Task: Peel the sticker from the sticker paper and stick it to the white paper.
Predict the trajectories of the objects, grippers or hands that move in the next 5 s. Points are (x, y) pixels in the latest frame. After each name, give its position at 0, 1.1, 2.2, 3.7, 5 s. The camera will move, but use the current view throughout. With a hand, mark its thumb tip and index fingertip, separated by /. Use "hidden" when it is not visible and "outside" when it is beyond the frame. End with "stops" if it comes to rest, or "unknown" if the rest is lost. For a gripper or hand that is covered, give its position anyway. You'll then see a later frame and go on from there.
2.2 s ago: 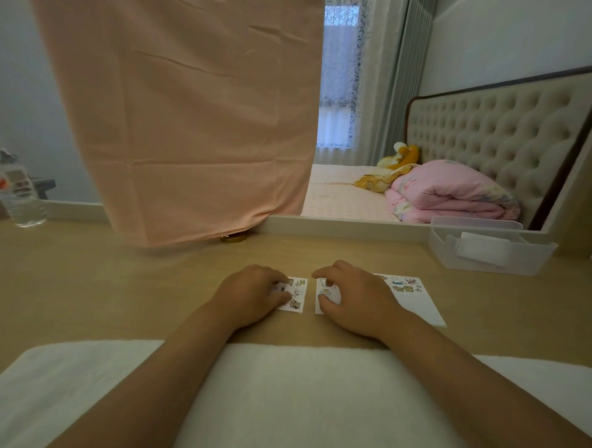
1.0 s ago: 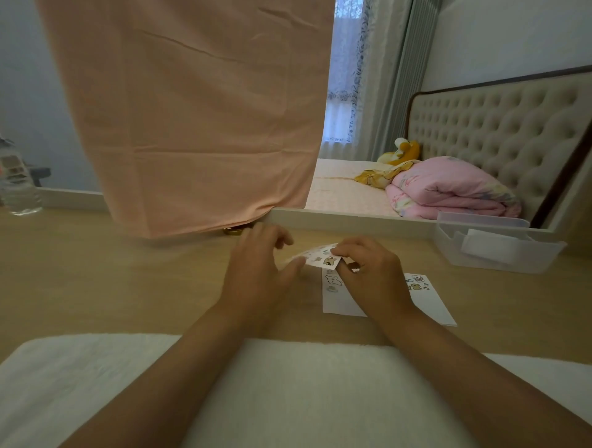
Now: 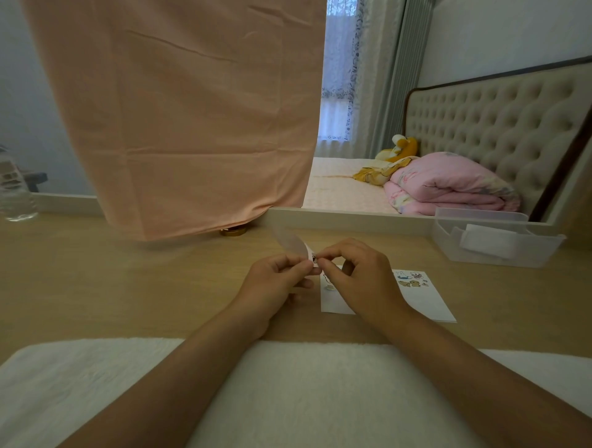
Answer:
small cartoon sticker sheet: (298, 251) (291, 263) (291, 257) (287, 248) (304, 248)
left hand: (311, 260)/(317, 262) (307, 257)/(314, 259) (305, 255)/(317, 263) (307, 251)/(314, 259) (298, 255)/(307, 252)

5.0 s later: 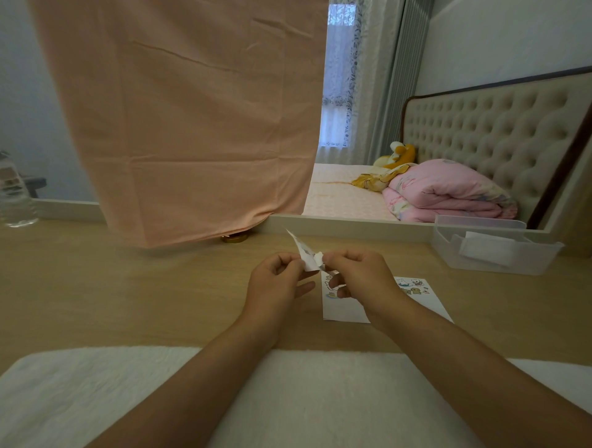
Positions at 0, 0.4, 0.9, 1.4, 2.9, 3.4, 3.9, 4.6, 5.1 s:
small cartoon sticker sheet: (307, 256) (308, 267) (310, 278) (298, 270) stops
small brown cartoon sticker: (319, 259) (322, 258) (316, 263) hidden (349, 292) (345, 294) stops
left hand: (301, 263)/(310, 260) (286, 267)/(299, 270) (303, 254)/(312, 270) (315, 268)/(314, 273) (326, 285)/(342, 273) (326, 288)/(341, 278) (328, 289)/(338, 276) (340, 296)/(348, 293) (353, 306)/(349, 304)
right hand: (324, 259)/(317, 263) (328, 258)/(320, 264) (324, 254)/(340, 269) (322, 263)/(341, 280) (348, 286)/(356, 293) (344, 291)/(351, 300) (341, 294)/(349, 278) (361, 302)/(345, 294) (362, 298)/(344, 290)

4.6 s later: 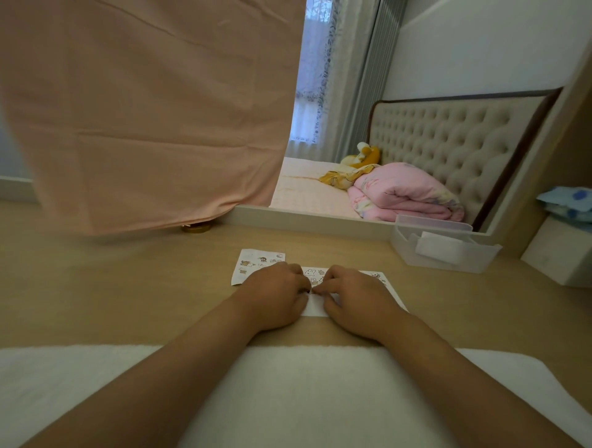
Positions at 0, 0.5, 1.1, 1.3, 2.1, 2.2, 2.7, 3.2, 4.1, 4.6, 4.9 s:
small cartoon sticker sheet: (257, 265) (257, 265) (257, 265) (257, 265) (260, 271) (258, 267) (273, 259) (276, 248) (263, 246) (263, 240) (259, 244)
left hand: (305, 290)/(313, 288) (318, 301)/(313, 298) (314, 300)/(308, 287) (313, 302)/(311, 291) (259, 282)/(260, 268) (255, 278)/(255, 272) (262, 250)/(252, 272) (262, 256)/(272, 262) (265, 251)/(275, 254) (271, 250)/(277, 252) (263, 248)/(271, 253)
right hand: (325, 296)/(309, 289) (326, 293)/(309, 285) (329, 292)/(315, 280) (333, 291)/(322, 283) (289, 284)/(281, 266) (277, 284)/(271, 258) (286, 255)/(285, 258) (274, 264)/(274, 256) (274, 254)/(268, 258) (277, 251)/(269, 252) (273, 252)/(266, 253)

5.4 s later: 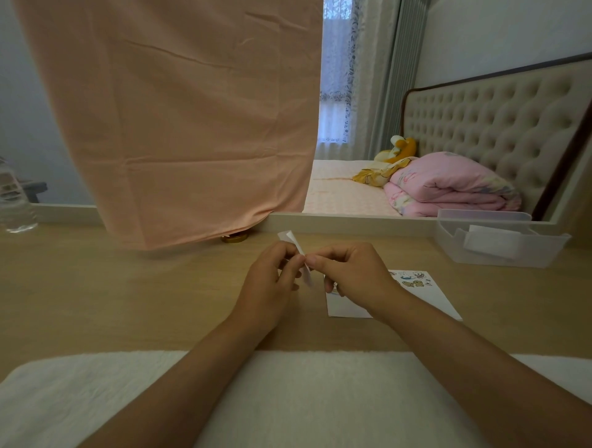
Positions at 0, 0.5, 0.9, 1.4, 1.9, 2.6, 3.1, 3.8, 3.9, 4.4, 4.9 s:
small cartoon sticker sheet: (297, 251) (306, 252) (304, 255) (305, 263) (307, 262) (306, 256) (310, 258) (308, 273) stops
small pale cartoon sticker: hidden hidden hidden hidden hidden (307, 249) (312, 252) (311, 261) (310, 262) (309, 268) (312, 273)
left hand: (300, 254)/(304, 261) (311, 262)/(309, 254) (301, 256)/(309, 255) (302, 257)/(311, 259) (309, 258)/(314, 255) (306, 258)/(308, 261) (298, 260)/(300, 261) (280, 265)/(270, 256) (287, 254)/(290, 262) (304, 262)/(313, 273) (290, 251)/(311, 274)
right hand: (308, 256)/(304, 257) (314, 251)/(308, 258) (308, 257)/(303, 249) (309, 256)/(304, 255) (314, 252)/(312, 254) (309, 249)/(306, 255) (315, 244)/(313, 256) (319, 242)/(322, 256) (315, 253)/(321, 259) (309, 268)/(314, 256) (314, 267)/(311, 270)

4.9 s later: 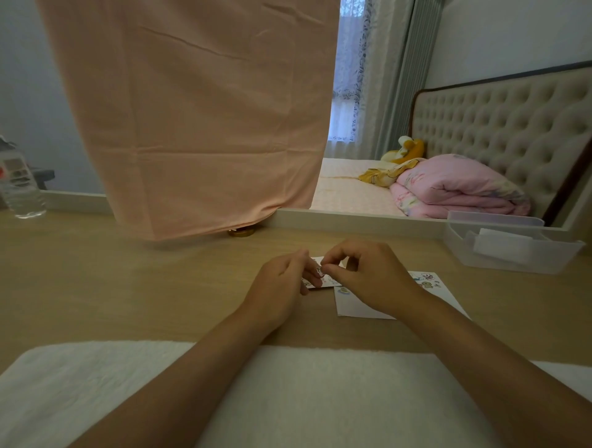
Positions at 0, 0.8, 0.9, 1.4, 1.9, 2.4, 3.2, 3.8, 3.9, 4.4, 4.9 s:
small cartoon sticker sheet: (319, 274) (319, 274) (319, 274) (319, 274) (319, 274) (319, 274) (319, 274) (319, 274) (343, 265) (343, 266) (377, 262)
small pale cartoon sticker: (321, 270) (375, 283) (372, 286) (367, 285) (367, 287) (369, 285) (375, 287) hidden hidden hidden hidden
left hand: (300, 247)/(320, 271) (362, 288)/(366, 274) (363, 291)/(366, 278) (361, 291)/(366, 275) (362, 291)/(364, 273) (365, 290)/(373, 282) (370, 295)/(378, 288) (367, 284)/(369, 274) (345, 265)/(357, 255) (339, 278)/(327, 263) (369, 258)/(348, 246)
right hand: (323, 264)/(321, 267) (377, 280)/(387, 291) (373, 283)/(379, 292) (369, 282)/(373, 291) (364, 284)/(372, 265) (382, 289)/(361, 278) (387, 292)/(370, 276) (379, 290)/(365, 278) (373, 286)/(361, 271) (364, 283)/(358, 256) (381, 264)/(377, 259)

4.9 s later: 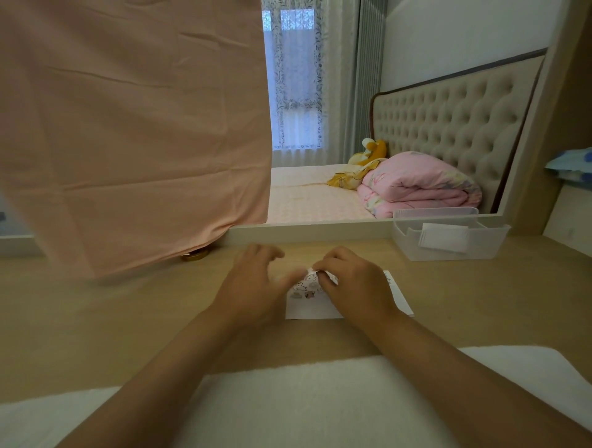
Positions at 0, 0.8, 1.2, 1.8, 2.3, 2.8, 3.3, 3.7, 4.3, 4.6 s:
small cartoon sticker sheet: (306, 272) (284, 262) (276, 269) (276, 270) (274, 270) (275, 272) (279, 272) (284, 275) (284, 272) (278, 262)
small white-edged cartoon sticker: hidden (284, 268) hidden hidden hidden (293, 281) (294, 282) (298, 278) (299, 274) (293, 277)
left hand: (304, 269)/(288, 259) (271, 275)/(281, 285) (279, 275)/(292, 283) (283, 280)/(295, 286) (288, 279)/(295, 287) (285, 278)/(292, 283) (286, 279)/(291, 284) (282, 283)/(287, 291) (285, 279)/(292, 285) (283, 276)/(289, 278)
right hand: (321, 273)/(316, 268) (310, 279)/(297, 259) (291, 285)/(287, 278) (289, 283)/(290, 278) (298, 275)/(294, 279) (298, 275)/(291, 277) (297, 275)/(289, 274) (300, 274)/(294, 280) (303, 271)/(298, 278) (294, 275)/(287, 272)

